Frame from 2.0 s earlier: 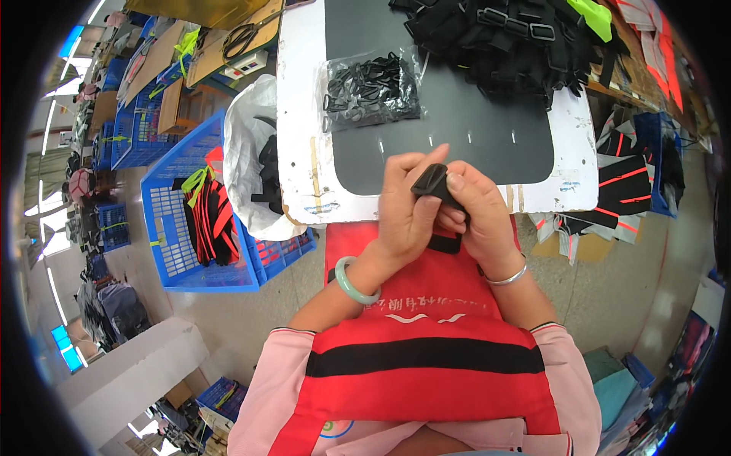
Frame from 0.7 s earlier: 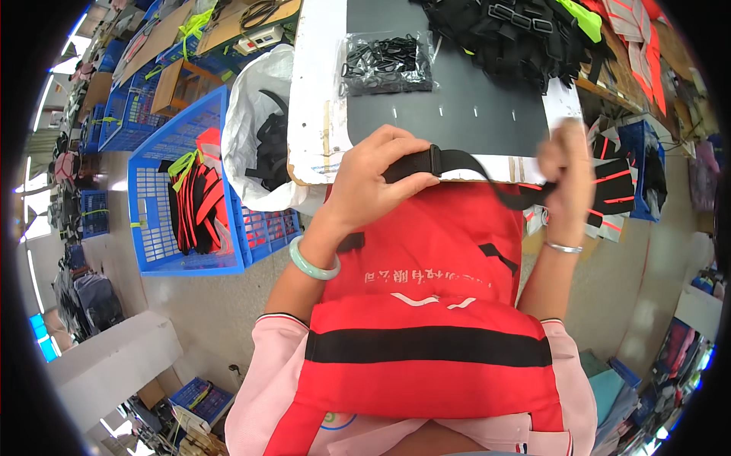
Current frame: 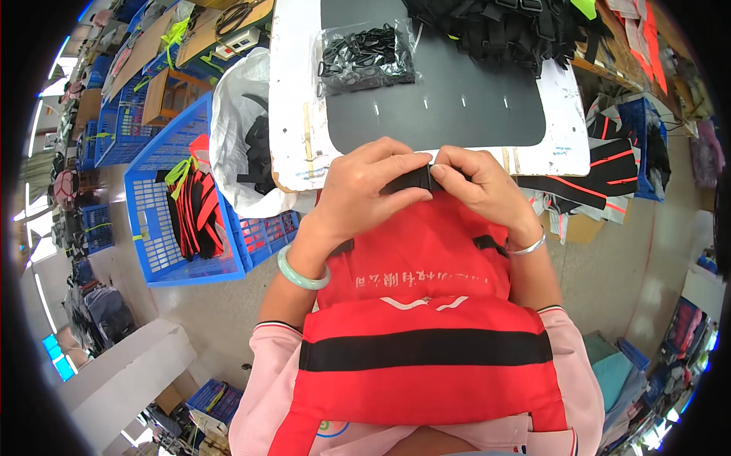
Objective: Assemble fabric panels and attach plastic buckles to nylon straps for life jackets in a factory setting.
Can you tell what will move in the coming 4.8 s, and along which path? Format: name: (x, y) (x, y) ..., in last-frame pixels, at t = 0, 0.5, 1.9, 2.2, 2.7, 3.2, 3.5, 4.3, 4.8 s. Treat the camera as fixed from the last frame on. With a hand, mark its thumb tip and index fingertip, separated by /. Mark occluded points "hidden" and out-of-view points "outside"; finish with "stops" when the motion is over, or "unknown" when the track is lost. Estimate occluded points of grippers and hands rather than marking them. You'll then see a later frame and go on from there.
black nylon strap with slider buckle: (416, 179) (427, 167) hidden hidden hidden hidden hidden hidden hidden
black nylon strap with slider buckle: hidden hidden (460, 68) (445, 138) (409, 123) (417, 145) (415, 166) (418, 183) (415, 186)
black plastic loop buckle: hidden hidden hidden hidden hidden hidden (402, 82) (426, 123) (425, 124)
left hand: (423, 192)/(422, 160) (408, 155)/(415, 159) (439, 113)/(443, 113) (381, 181)/(386, 177) (270, 60)/(275, 64) (371, 70)/(365, 60) (393, 79)/(394, 86) (417, 123)/(418, 126) (418, 126)/(419, 125)
right hand: (440, 170)/(446, 179) (415, 171)/(431, 143) (468, 128)/(451, 135) (508, 82)/(496, 98) (578, 102)/(539, 96) (513, 109)/(480, 124) (459, 103)/(460, 105) (441, 128)/(443, 127) (440, 129)/(446, 127)

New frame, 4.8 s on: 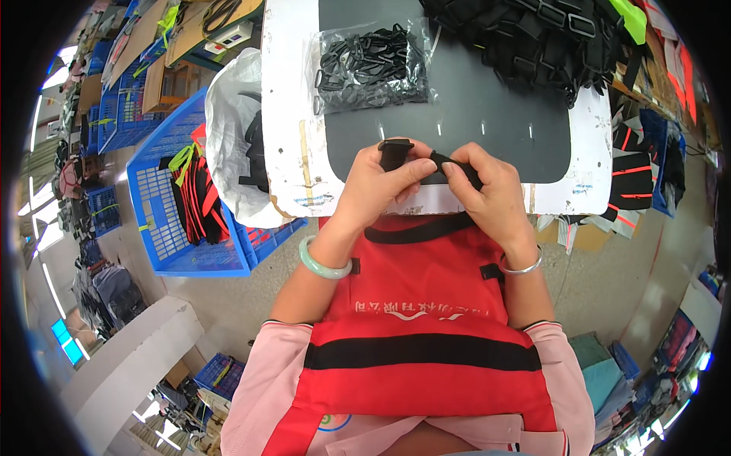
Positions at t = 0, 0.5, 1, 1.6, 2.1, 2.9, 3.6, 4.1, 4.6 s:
black nylon strap with slider buckle: (418, 233) (417, 233) (420, 234) (420, 236) (423, 233) (432, 229) (434, 230) (441, 237) (439, 204)
black plastic loop buckle: (435, 161) (436, 164) (442, 174) (438, 170) hidden hidden hidden hidden hidden
left hand: (428, 165)/(429, 160) (425, 168)/(433, 154) (433, 184)/(438, 167) (433, 177)/(436, 166) (441, 180)/(441, 171) (444, 175)/(435, 175) (445, 178)/(439, 177) (426, 196)/(440, 170) (457, 212)/(452, 169)
right hand: (452, 168)/(459, 165) (453, 173)/(456, 169) (457, 176)/(458, 175) (452, 179)/(454, 178) (456, 177)/(459, 173) (444, 194)/(449, 182) (454, 196)/(454, 196) (450, 193)/(448, 206) (460, 188)/(438, 187)

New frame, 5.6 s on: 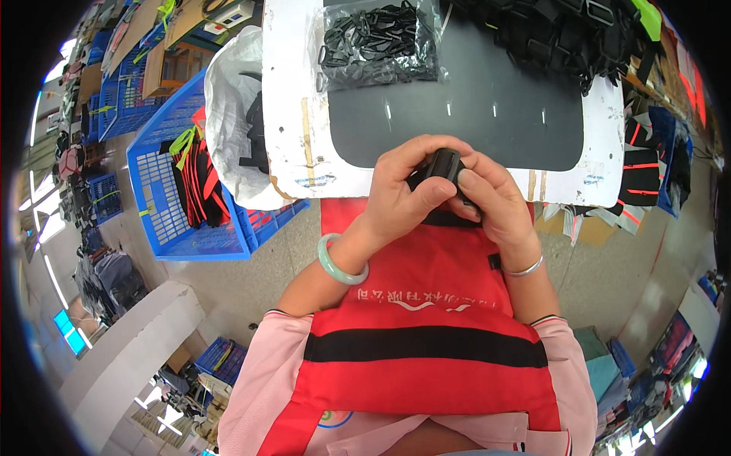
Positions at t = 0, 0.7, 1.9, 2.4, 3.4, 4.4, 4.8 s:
black nylon strap with slider buckle: (445, 177) (450, 179) (492, 174) (457, 183) (157, 185) hidden hidden
left hand: (459, 185)/(460, 149) (466, 203)/(469, 140) (448, 185)/(455, 154) (471, 200)/(472, 167) (77, 266)/(77, 238) (431, 111)/(437, 108) (461, 132)/(469, 127)
right hand: (463, 174)/(441, 171) (470, 165)/(454, 174) (533, 145)/(531, 151) (474, 159)/(477, 163) (445, 154)/(446, 124) (533, 56)/(524, 50) (507, 152)/(488, 150)

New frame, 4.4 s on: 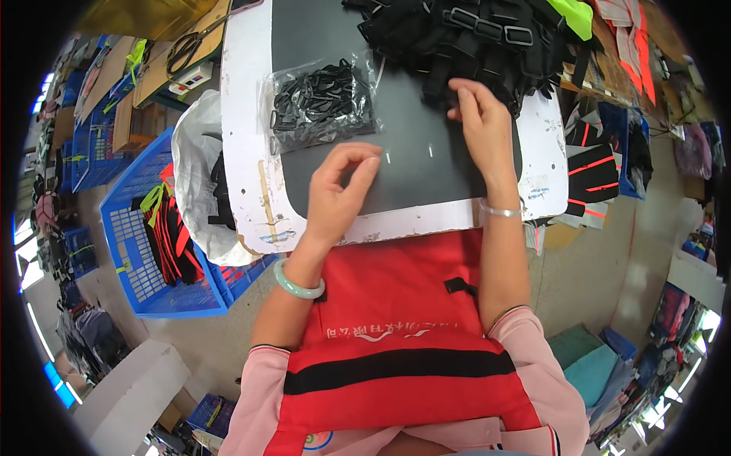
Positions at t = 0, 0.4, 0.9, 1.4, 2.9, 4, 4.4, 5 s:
black nylon strap with slider buckle: hidden (430, 132) (377, 199) (338, 238) (375, 248) (374, 265) stops
black plastic loop buckle: hidden hidden hidden hidden (357, 181) (366, 199) (373, 199) (382, 199)
left hand: (370, 163)/(376, 158) (400, 177)/(407, 171) (214, 223)/(219, 216) (220, 157)/(254, 151) (350, 187)/(358, 173) (362, 190)/(354, 198) (378, 192)/(380, 189) (380, 206)/(385, 191)
right hand: (460, 93)/(452, 87) (444, 187)/(428, 188) (626, 173)/(628, 173) (361, 303)/(343, 280) (397, 183)/(402, 174) (407, 200)/(410, 194) (393, 203)/(392, 197) (397, 204)/(398, 203)

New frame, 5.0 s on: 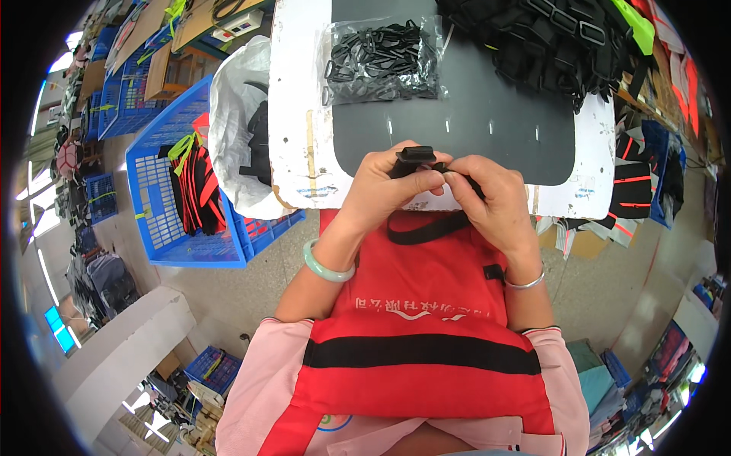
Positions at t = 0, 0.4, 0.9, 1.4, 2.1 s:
left hand: (437, 174)/(443, 160) (449, 181)/(450, 175) (389, 135)/(423, 148) (386, 153)/(436, 131) (417, 162)/(443, 136)
right hand: (455, 175)/(456, 174) (466, 171)/(466, 171) (454, 191)/(456, 186) (457, 177)/(452, 184) (456, 179)/(452, 190)

